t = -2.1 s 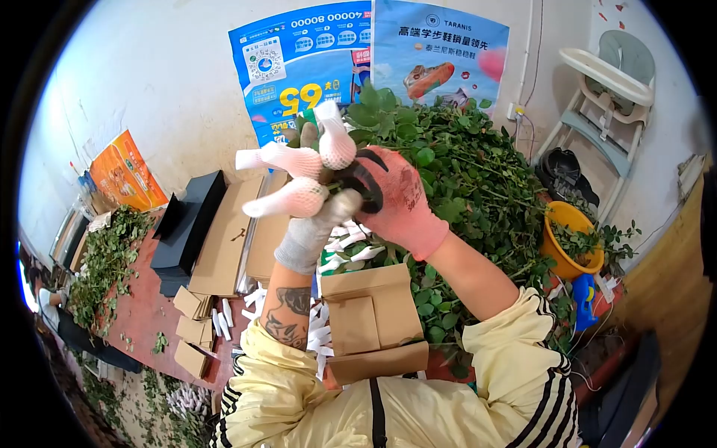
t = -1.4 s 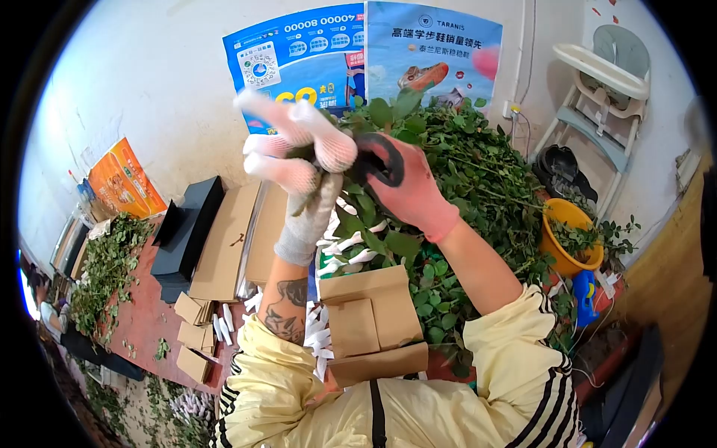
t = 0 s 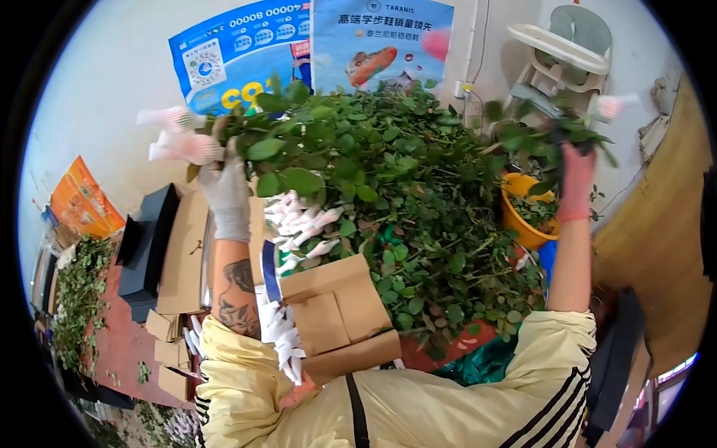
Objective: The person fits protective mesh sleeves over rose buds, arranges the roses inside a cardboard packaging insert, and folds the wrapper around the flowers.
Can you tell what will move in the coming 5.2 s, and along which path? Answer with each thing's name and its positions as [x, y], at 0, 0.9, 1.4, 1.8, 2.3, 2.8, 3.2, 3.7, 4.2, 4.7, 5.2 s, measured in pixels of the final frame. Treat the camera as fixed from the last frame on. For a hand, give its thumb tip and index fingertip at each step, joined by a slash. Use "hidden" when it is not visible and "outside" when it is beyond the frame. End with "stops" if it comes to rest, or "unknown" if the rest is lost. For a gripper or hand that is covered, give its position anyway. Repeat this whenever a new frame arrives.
pink rose with leafy stem: [207, 149] [219, 161] [236, 149] [252, 162] [275, 167] [485, 39] [370, 151] [331, 340] stops
pink rose with leafy stem: [190, 143] hidden hidden hidden [256, 146] [281, 228] [300, 278] [320, 322] [327, 322] [322, 324] hidden
pink rose with leafy stem: [188, 119] hidden hidden [238, 131] [275, 95] [290, 201] [304, 263] [318, 312] [323, 308] [326, 317] hidden
pink rose with leafy stem: [555, 129] hidden [661, 378] [610, 408] [610, 408] hidden hidden hidden hidden hidden hidden
left hand: [236, 146]/[228, 127] [249, 163]/[252, 158] [284, 165]/[286, 161] [275, 160]/[271, 154] [303, 171]/[284, 136] [312, 328]/[316, 293] [323, 372]/[320, 352] [312, 342]/[308, 330] [320, 331]/[319, 316] [316, 337]/[311, 322] [322, 341]/[321, 310]

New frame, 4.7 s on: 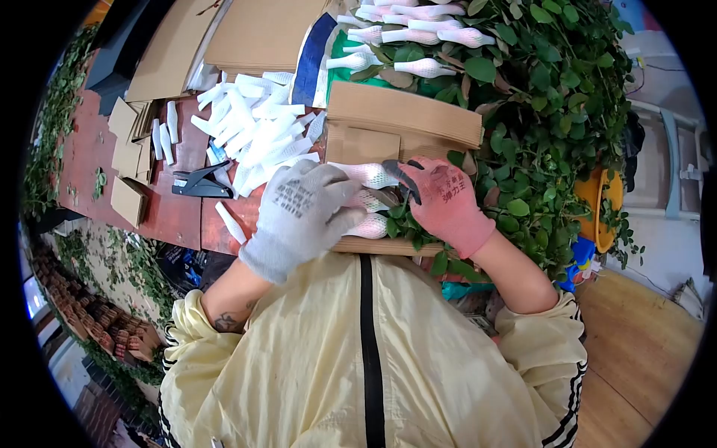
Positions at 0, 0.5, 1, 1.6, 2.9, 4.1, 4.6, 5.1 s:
pink rose with leafy stem: hidden hidden hidden outside [393, 136] hidden hidden [389, 143]
left hand: [359, 219]/[361, 187] [364, 225]/[389, 179] [365, 231]/[384, 184] [372, 237]/[388, 186] [381, 206]/[386, 154] [386, 214]/[387, 162] [385, 198]/[397, 148] [581, 37]/[569, 15]
right hand: [413, 193]/[401, 166] [403, 187]/[397, 176] [509, 223]/[514, 202] [555, 23]/[555, 22] [504, 184]/[497, 165] [538, 26]/[534, 24] [583, 38]/[585, 29] [559, 68]/[558, 56]

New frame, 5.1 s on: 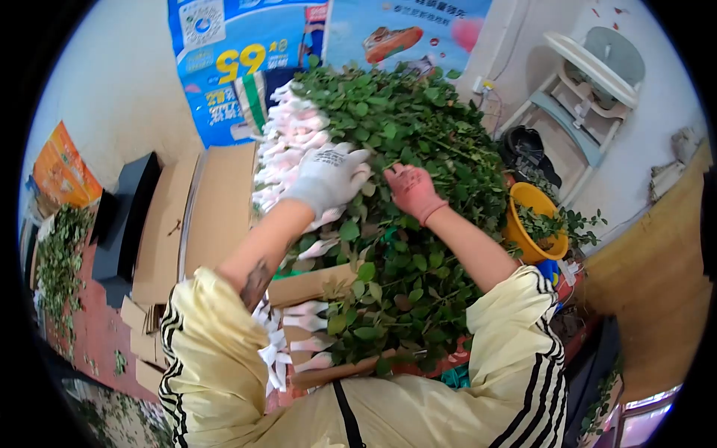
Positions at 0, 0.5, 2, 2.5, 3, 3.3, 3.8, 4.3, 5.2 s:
pink rose with leafy stem: hidden [405, 195] [360, 124] [337, 164] stops
left hand: [364, 176]/[356, 162] [350, 157]/[332, 159] [273, 271]/[197, 181] [231, 250]/[222, 230] [299, 362]/[296, 358] [289, 349]/[292, 354] [295, 342]/[293, 337] [296, 346]/[291, 342] [288, 369]/[286, 371]
right hand: [395, 185]/[391, 177] [451, 188]/[446, 180] [398, 129]/[374, 86] [330, 200]/[319, 175] [339, 362]/[327, 348] [344, 359]/[333, 341] [345, 358]/[332, 338] [333, 362]/[319, 347] [342, 362]/[325, 345]

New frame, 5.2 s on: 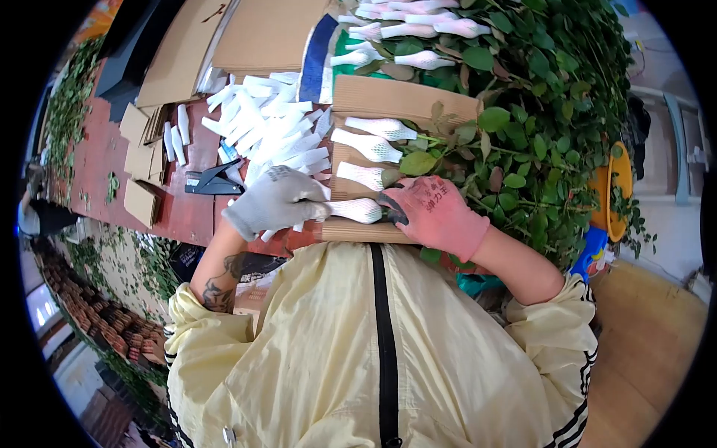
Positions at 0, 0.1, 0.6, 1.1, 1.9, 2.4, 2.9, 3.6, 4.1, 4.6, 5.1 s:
pink rose with leafy stem: [378, 178] [378, 178] [378, 178] [381, 176] [370, 189] [364, 189] hidden hidden [365, 190] stops
pink rose with leafy stem: [381, 149] [381, 149] [381, 149] [381, 149] [381, 149] [381, 149] [381, 149] [378, 169] stops
white mesh sleeve: [363, 175] [363, 175] [363, 175] [363, 175] [360, 190] hidden hidden hidden hidden hidden hidden
white mesh sleeve: [367, 146] [367, 146] [367, 146] [367, 146] [367, 146] [367, 146] [367, 146] [364, 167] [366, 167] [354, 167] [310, 147]
left hand: [323, 212]/[317, 213] [318, 217]/[312, 219] [301, 205]/[302, 184] [357, 241]/[371, 222] [338, 195]/[340, 178] [323, 227]/[337, 196] [375, 247]/[377, 204] [375, 245]/[376, 208] [336, 174]/[339, 159] [323, 169]/[322, 158] [276, 158]/[276, 152]
right hand: [397, 223]/[387, 192] [397, 222]/[385, 191] [398, 215]/[385, 199] [404, 207]/[393, 181] [403, 207]/[387, 179] [401, 205]/[389, 180] [403, 207]/[394, 180] [409, 184]/[395, 160] [408, 180]/[393, 159] stops

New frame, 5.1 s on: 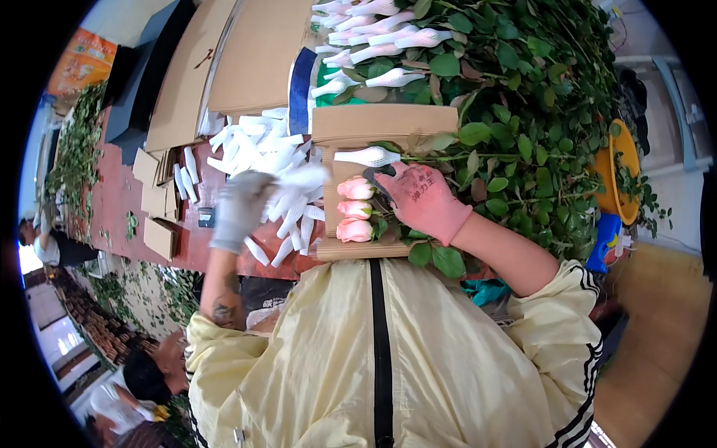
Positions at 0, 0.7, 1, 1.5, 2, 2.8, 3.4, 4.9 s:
pink rose with leafy stem: [357, 189] [343, 193] [340, 194] [340, 194] [340, 194] hidden hidden hidden
pink rose with leafy stem: [379, 157] [379, 157] [379, 157] [379, 157] [379, 157] [379, 157] [368, 169] hidden
left hand: [271, 191]/[271, 185] [361, 269]/[356, 228] [326, 226]/[322, 187] [335, 234]/[328, 184] [335, 229]/[329, 185] [367, 235]/[365, 197] [368, 240]/[365, 201] [375, 225]/[363, 168]
right hand: [392, 192]/[377, 178] [392, 204]/[375, 182] [394, 205]/[380, 182] [396, 201]/[384, 177] [401, 202]/[391, 177] [399, 191]/[390, 168] [393, 183]/[381, 159] [389, 181]/[383, 167]

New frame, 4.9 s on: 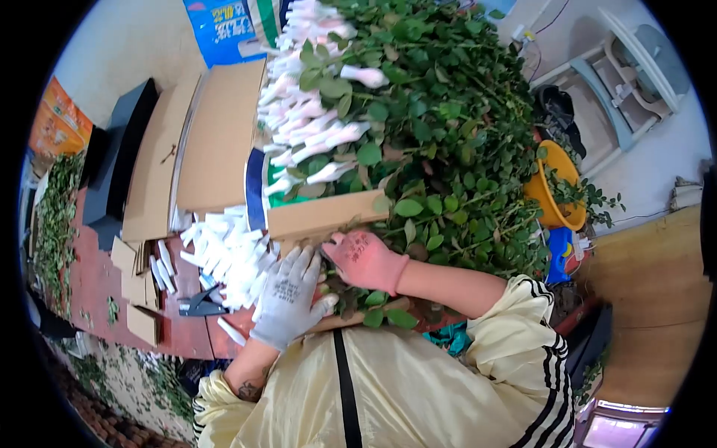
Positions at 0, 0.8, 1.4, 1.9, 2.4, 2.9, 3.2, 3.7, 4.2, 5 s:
pink rose with leafy stem: hidden [324, 62] [642, 27] [468, 58] [511, 81] [513, 135] [512, 162] [508, 199] [482, 215] [336, 195]
white mesh sleeve: hidden hidden hidden [419, 131] [549, 184] [518, 336] outside [418, 217] [404, 228] hidden
left hand: [332, 299]/[313, 255] [334, 304]/[317, 260] [333, 299]/[315, 262] [327, 260]/[247, 164] [512, 164]/outside [544, 295]/[579, 163] [402, 414]/[443, 394] [464, 260]/[482, 112] [446, 260]/[464, 142] [339, 295]/[318, 254]
right hand: [337, 262]/[331, 251] [318, 63]/[318, 63] unknown

